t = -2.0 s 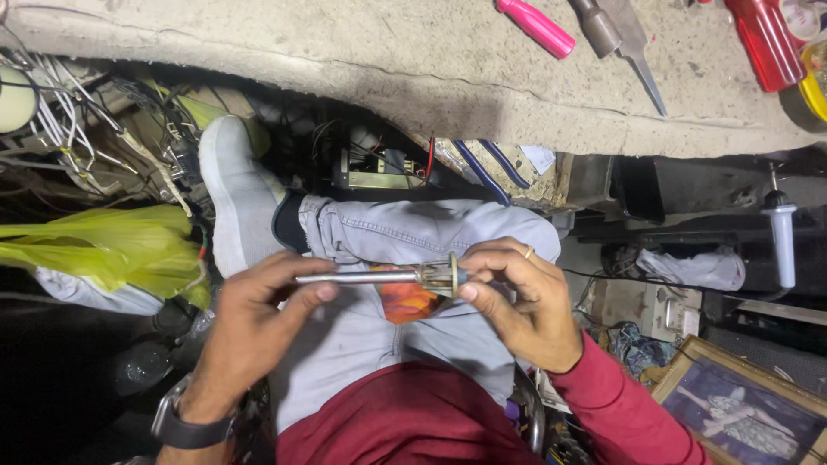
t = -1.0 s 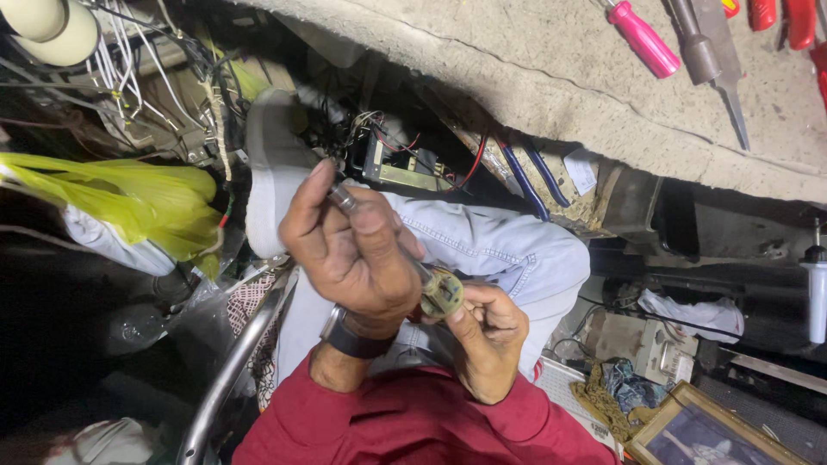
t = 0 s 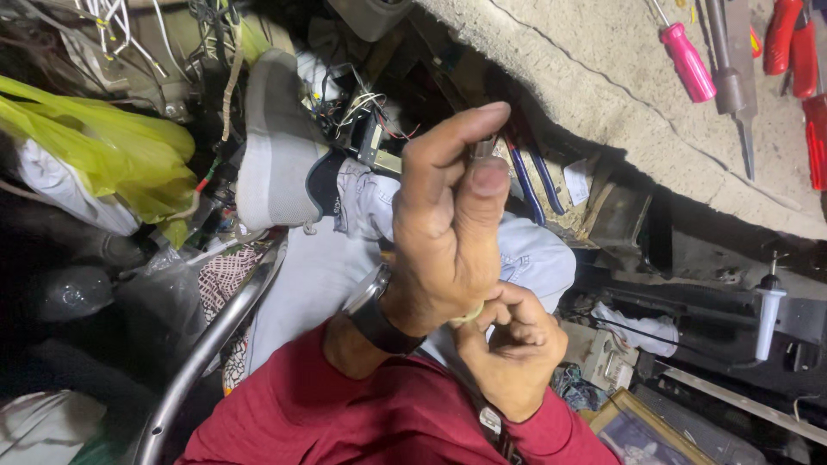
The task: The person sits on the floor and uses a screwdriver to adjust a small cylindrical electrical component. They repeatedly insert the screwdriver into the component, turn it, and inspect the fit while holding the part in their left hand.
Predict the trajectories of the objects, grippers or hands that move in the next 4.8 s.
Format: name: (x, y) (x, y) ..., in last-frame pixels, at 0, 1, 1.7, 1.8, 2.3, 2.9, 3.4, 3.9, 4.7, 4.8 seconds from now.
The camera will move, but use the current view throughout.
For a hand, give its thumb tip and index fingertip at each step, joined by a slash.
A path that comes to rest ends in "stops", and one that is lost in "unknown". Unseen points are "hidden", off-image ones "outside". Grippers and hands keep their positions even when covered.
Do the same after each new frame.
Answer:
metal shaft with yellowish plastic flange: (473, 230) (475, 214) outside outside outside outside outside outside outside outside
small pink-handled screwdriver: (676, 40) (676, 40) (741, 66) (781, 90) (765, 120) (628, 25) (617, 18) (636, 20) (625, 19) (618, 16)
left hand: (493, 169)/(484, 120) (464, 143)/(430, 89) outside outside outside outside outside outside outside outside
right hand: (461, 317)/(483, 286) (483, 308)/(527, 269) (713, 109)/(739, 99) (760, 120)/(798, 104) (714, 80)/(753, 59) (601, 4)/outside outside outside outside outside

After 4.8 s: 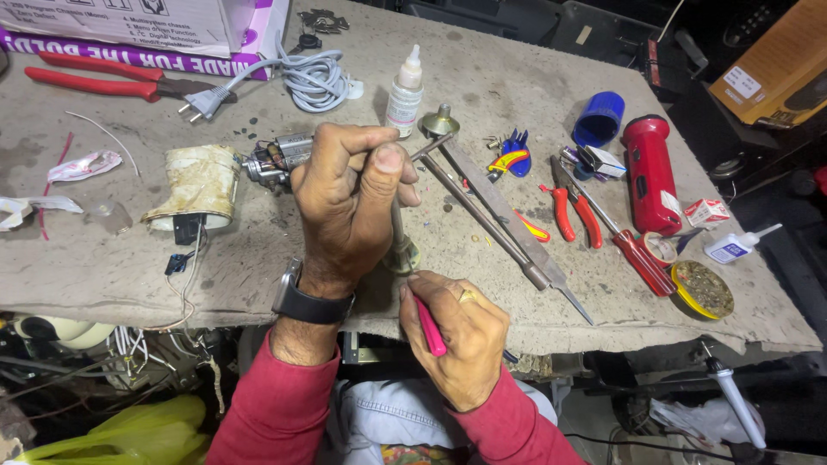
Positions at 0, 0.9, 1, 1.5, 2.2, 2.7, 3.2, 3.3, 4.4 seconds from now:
metal shaft with yellowish plastic flange: (395, 212) (379, 210) (378, 210) (384, 217) (387, 218) (385, 218) (389, 216) (390, 218) (405, 210)
small pink-handled screwdriver: (423, 310) (462, 316) (456, 313) (462, 305) (452, 297) (449, 305) (455, 304) (456, 302) (480, 291)
left hand: (392, 149)/(387, 140) (386, 157)/(357, 115) (382, 163)/(357, 118) (389, 173)/(364, 127) (393, 178)/(370, 131) (390, 180)/(367, 134) (394, 183)/(369, 136) (398, 181)/(371, 132) (408, 173)/(417, 120)
right hand: (406, 293)/(414, 281) (439, 307)/(451, 295) (440, 317)/(451, 298) (440, 299)/(451, 290) (436, 295)/(446, 290) (432, 300)/(442, 299) (435, 294)/(450, 294) (437, 294)/(449, 292) (468, 292)/(480, 284)

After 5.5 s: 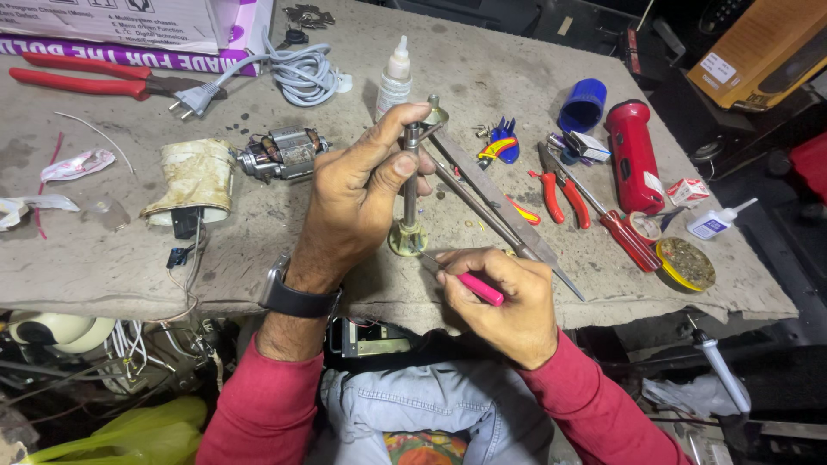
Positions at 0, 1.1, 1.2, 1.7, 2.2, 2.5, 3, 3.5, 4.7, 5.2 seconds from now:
metal shaft with yellowish plastic flange: (410, 194) (410, 195) (410, 196) (410, 194) (414, 192) (418, 189) hidden hidden (422, 192) (384, 166)
small pink-handled screwdriver: (465, 278) (475, 276) (466, 276) (469, 274) (462, 268) (483, 249) (501, 231) (526, 239) (471, 269) (482, 240)
left hand: (415, 154)/(423, 103) (416, 163)/(424, 112) (414, 163)/(425, 113) (413, 160)/(421, 110) (421, 160)/(429, 110) (437, 157)/(437, 98) (471, 164)/(463, 101) (472, 173)/(465, 113) (445, 167)/(438, 109) (383, 126)/(343, 72)
right hand: (448, 278)/(455, 275) (453, 267)/(469, 268) (446, 268)/(463, 269) (449, 269)/(466, 268) (443, 267)/(455, 262) (464, 250)/(471, 243) (486, 230)/(490, 225) (519, 233)/(527, 231) (450, 266)/(473, 268) (473, 269)/(488, 247)

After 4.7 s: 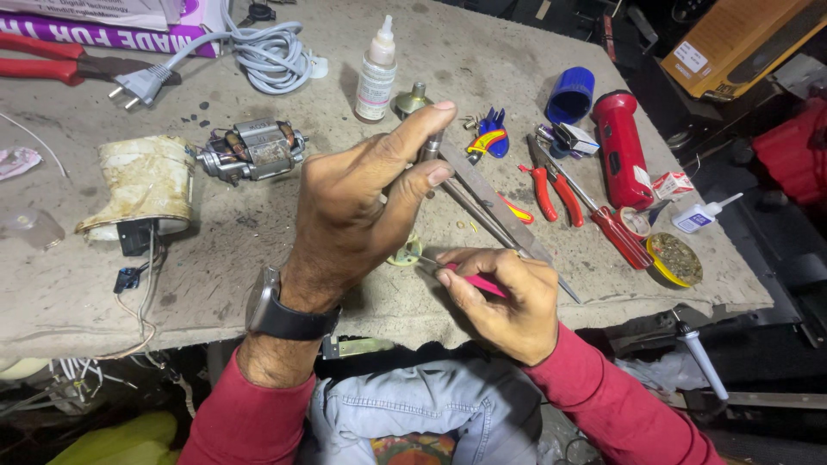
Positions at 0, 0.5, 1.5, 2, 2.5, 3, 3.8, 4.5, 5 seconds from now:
metal shaft with yellowish plastic flange: (420, 200) (372, 166) (373, 195) (374, 195) (372, 206) (373, 199) (393, 202) (421, 185) (429, 170)
small pink-handled screwdriver: (468, 276) (479, 246) (477, 256) stops
left hand: (444, 171)/(440, 107) (371, 122)/(323, 58) (358, 149)/(318, 130) (352, 148)/(308, 130) (352, 165)/(365, 160) (377, 206)/(409, 215) (395, 215)/(432, 216) (423, 216)/(462, 211) (438, 200)/(465, 196)
right hand: (445, 275)/(470, 276) (470, 276)/(485, 253) (428, 266)/(451, 246) (440, 262)/(457, 240) (435, 276)/(447, 260) (434, 274)/(449, 265) (460, 278)/(480, 254) (457, 273)/(468, 260) (506, 255)/(513, 222)

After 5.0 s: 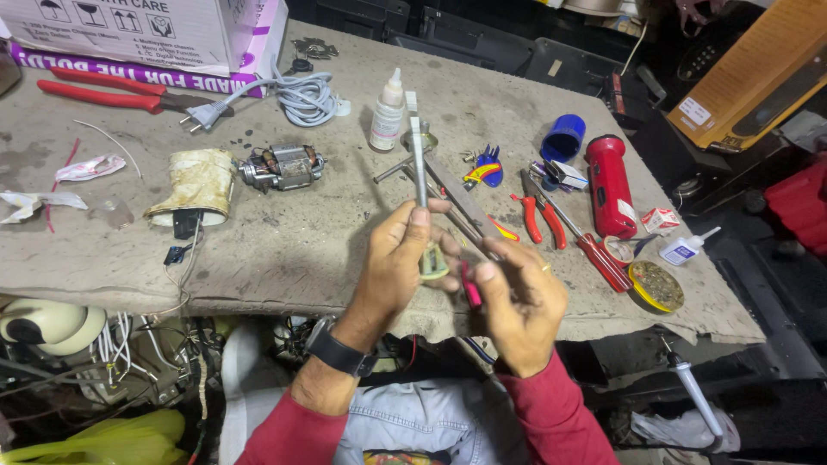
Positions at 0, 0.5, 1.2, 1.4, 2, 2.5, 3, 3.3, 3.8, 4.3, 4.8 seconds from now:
metal shaft with yellowish plastic flange: (420, 187) (437, 236) (446, 337) (444, 356) (406, 359) (415, 355) (413, 353) (412, 355) (418, 356) (411, 364) (407, 364)
left hand: (426, 211)/(451, 211) (400, 202)/(400, 199) (435, 305)/(425, 278) (437, 321)/(413, 296) (397, 326)/(374, 314) (406, 327)/(387, 311) (404, 322)/(389, 302) (400, 318)/(388, 299) (403, 324)/(396, 302) (393, 327)/(385, 310) (394, 335)/(388, 307)
right hand: (480, 259)/(487, 232) (467, 245)/(460, 240) (472, 401)/(448, 393) (467, 416)/(445, 411) (424, 423)/(406, 412) (420, 424)/(414, 427) (419, 420)/(401, 422) (419, 420)/(412, 434) (428, 425)/(427, 425) (426, 420)/(415, 435) (427, 417)/(416, 432)

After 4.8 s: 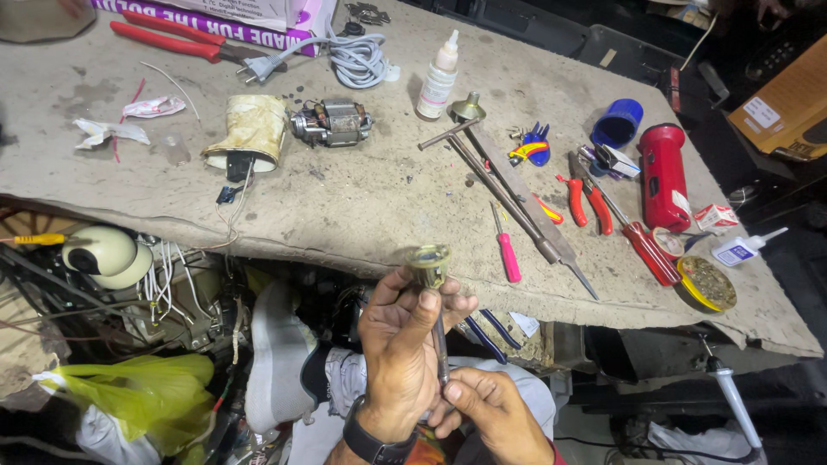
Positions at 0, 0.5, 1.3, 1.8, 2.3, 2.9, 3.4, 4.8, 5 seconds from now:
metal shaft with yellowish plastic flange: (438, 329) (438, 335) (441, 333) (444, 342) (446, 343) (448, 345) (450, 350) (459, 366) (464, 368)
left hand: (431, 295)/(426, 268) (431, 301)/(431, 273) (432, 296)/(440, 269) (434, 304)/(441, 276) (439, 301)/(445, 278) (434, 307)/(438, 283) (427, 298)/(428, 287) (444, 324)/(451, 290) (444, 325)/(456, 295)
right hand: (452, 386)/(438, 400) (442, 397)/(446, 398) (457, 397)/(447, 395) (446, 408)/(451, 410) (446, 411)/(451, 412) (461, 412)/(447, 427) (479, 424)/(466, 445) (490, 440)/(465, 429) (486, 441)/(469, 448)

